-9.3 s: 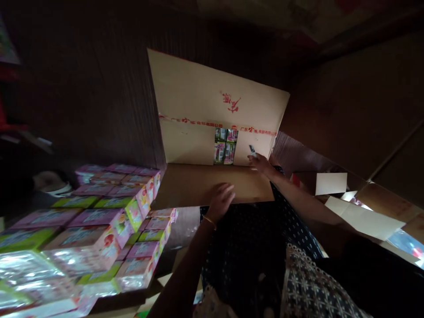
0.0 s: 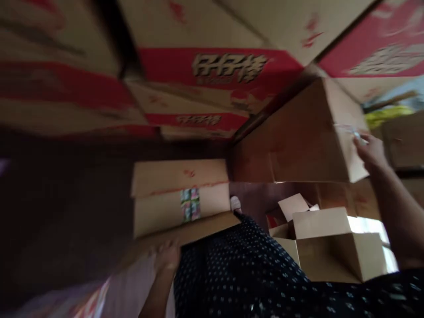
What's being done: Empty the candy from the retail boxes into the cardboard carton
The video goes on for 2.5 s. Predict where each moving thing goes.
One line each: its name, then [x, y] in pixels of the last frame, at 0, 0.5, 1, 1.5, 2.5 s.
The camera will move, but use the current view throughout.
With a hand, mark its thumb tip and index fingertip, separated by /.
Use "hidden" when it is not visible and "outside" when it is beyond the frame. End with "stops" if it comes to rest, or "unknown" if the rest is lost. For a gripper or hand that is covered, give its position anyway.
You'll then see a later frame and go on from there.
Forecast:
brown cardboard carton with red-printed tape: [184, 194] [189, 200] [176, 210] [188, 219] [201, 215]
left hand: [174, 249]/[180, 240] [181, 237]/[182, 232] [153, 258]/[157, 251] [203, 266]/[203, 260] [218, 223]/[221, 218]

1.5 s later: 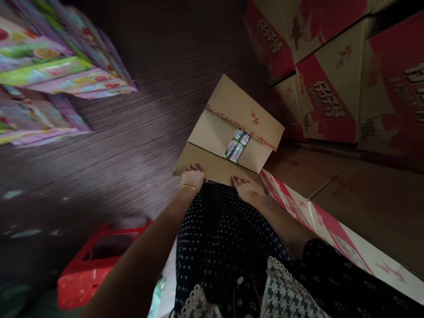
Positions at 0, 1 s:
brown cardboard carton with red-printed tape: [233, 134] [230, 146]
left hand: [199, 170]/[198, 168] [229, 167]/[231, 168]

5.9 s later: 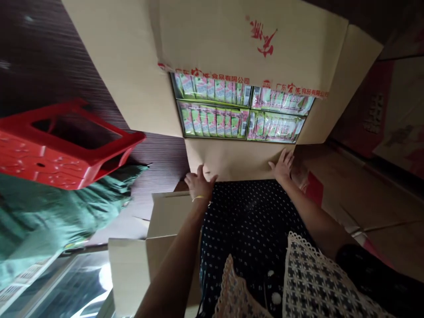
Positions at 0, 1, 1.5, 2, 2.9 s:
brown cardboard carton with red-printed tape: [242, 93] [237, 78] [237, 66] [239, 78] [239, 81]
right hand: [271, 164]/[286, 152] [278, 95]/[285, 71] outside outside/[278, 4] outside/[269, 6]

